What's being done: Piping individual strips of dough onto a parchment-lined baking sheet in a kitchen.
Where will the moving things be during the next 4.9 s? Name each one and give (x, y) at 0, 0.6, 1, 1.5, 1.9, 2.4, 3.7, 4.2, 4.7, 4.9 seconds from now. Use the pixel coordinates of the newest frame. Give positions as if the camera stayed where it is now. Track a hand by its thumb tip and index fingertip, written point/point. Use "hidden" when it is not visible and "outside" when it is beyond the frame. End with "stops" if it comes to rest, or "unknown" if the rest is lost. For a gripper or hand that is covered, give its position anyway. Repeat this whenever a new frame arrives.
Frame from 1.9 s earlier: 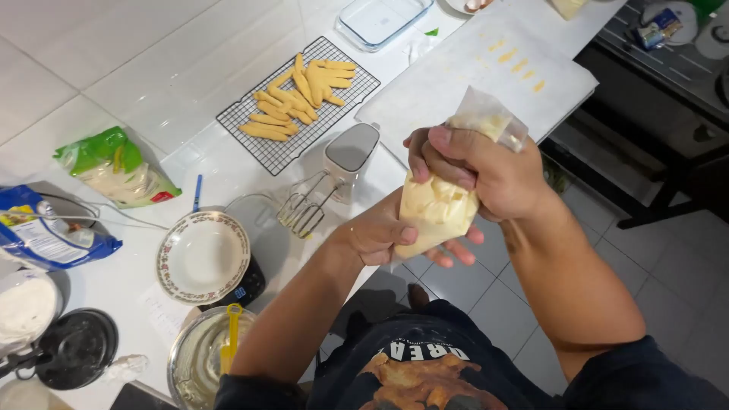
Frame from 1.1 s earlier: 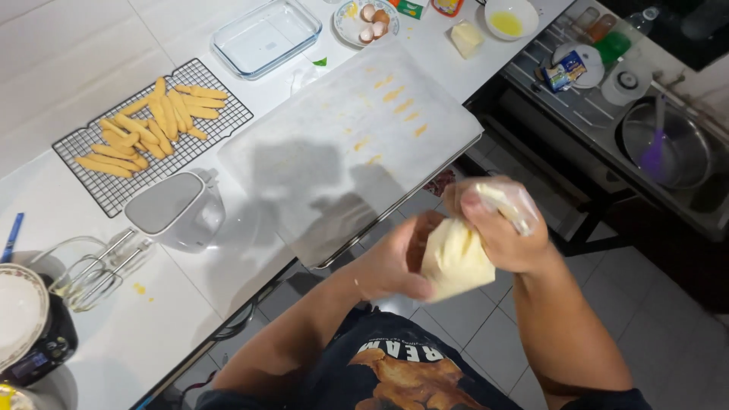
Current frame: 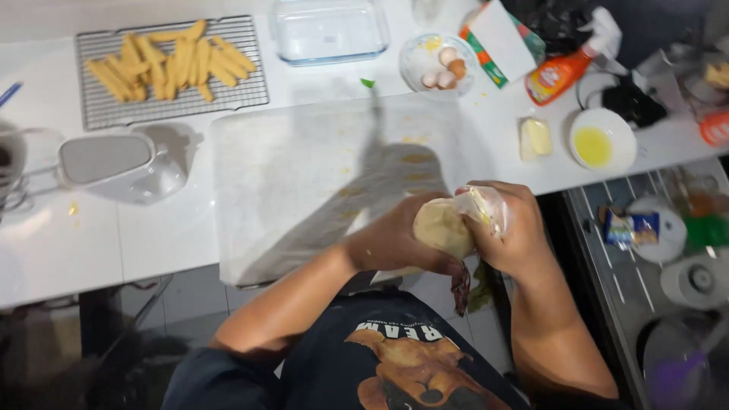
piping bag of pale batter: (444, 225) (345, 373) outside outside outside outside (180, 373) (95, 297) (86, 333) (83, 343)
sheet of parchment paper: (342, 182) (342, 182) (342, 182) (342, 182) (342, 182) (342, 182) (356, 255) (306, 188) (328, 213) (340, 201)
left hand: (458, 273)/(471, 214) (354, 353)/(336, 338) outside outside outside outside (150, 339)/(165, 335) (0, 264)/(27, 244) unknown
right hand: (461, 202)/(473, 214) (320, 351)/(341, 340) outside outside outside outside (558, 271)/(543, 263) (560, 129)/(559, 128) (460, 94)/(462, 94) (458, 97)/(462, 100)

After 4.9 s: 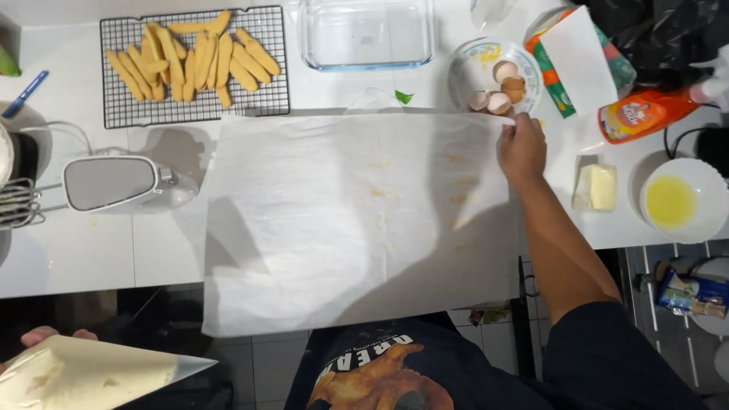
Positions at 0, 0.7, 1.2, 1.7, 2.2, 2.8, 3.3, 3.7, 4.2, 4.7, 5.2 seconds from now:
piping bag of pale batter: (85, 374) outside outside outside outside outside outside outside (222, 392) (210, 310) (229, 309)
sheet of parchment paper: (359, 222) (393, 209) (387, 208) (300, 202) (300, 202) (300, 202) (300, 202) (300, 202) (300, 202) (300, 202) (376, 216)
left hand: (6, 360)/(18, 350) outside outside outside outside outside outside outside (190, 368)/(198, 369) (197, 290)/(210, 272) (231, 296)/(232, 290)
right hand: (510, 127)/(514, 130) (384, 203)/(403, 163) (344, 230)/(370, 186) (198, 375)/(184, 325) outside outside outside outside outside (512, 303)/(526, 307) (518, 247)/(515, 262)

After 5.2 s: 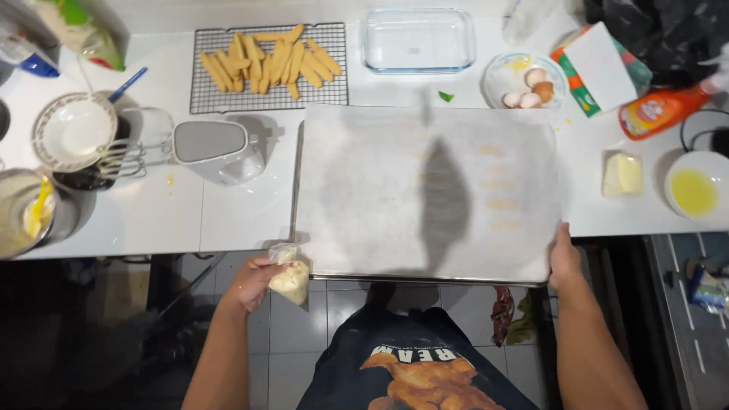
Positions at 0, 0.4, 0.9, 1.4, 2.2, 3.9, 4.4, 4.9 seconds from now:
piping bag of pale batter: (288, 277) (312, 339) (323, 377) (301, 308) (297, 269) hidden (342, 295) (253, 367)
sheet of parchment paper: (431, 191) (455, 246) (470, 267) (443, 212) (429, 181) (391, 151) stops
metal baking sheet: (426, 195) (454, 250) (471, 271) (436, 216) (420, 178) (389, 157) stops
left hand: (291, 263)/(290, 260) (314, 329)/(319, 316) (321, 366)/(326, 355) (300, 299)/(304, 290) (295, 262)/(302, 260) unknown
right hand: (565, 219)/(558, 243) (586, 291)/(578, 308) (612, 305)/(597, 319) (580, 237)/(574, 262) (549, 212)/(565, 230) (461, 242)/(446, 207) (387, 296)/(382, 305) (338, 396)/(331, 357)

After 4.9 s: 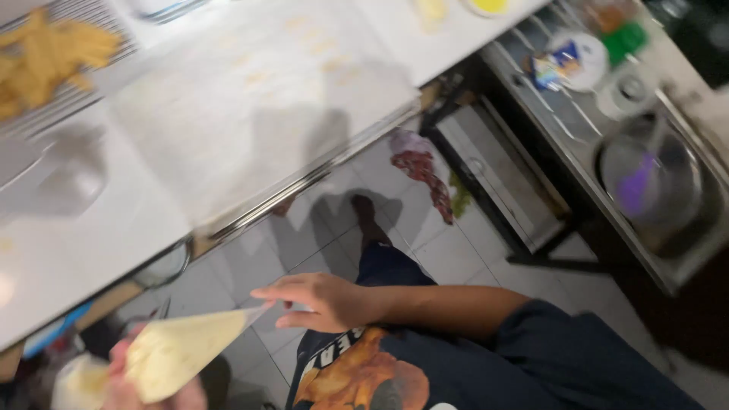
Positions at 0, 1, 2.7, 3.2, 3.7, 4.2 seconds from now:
piping bag of pale batter: (182, 351) outside outside outside outside outside
left hand: (130, 388)/(134, 358) outside outside outside unknown
right hand: (280, 322)/(254, 296) outside outside outside outside outside

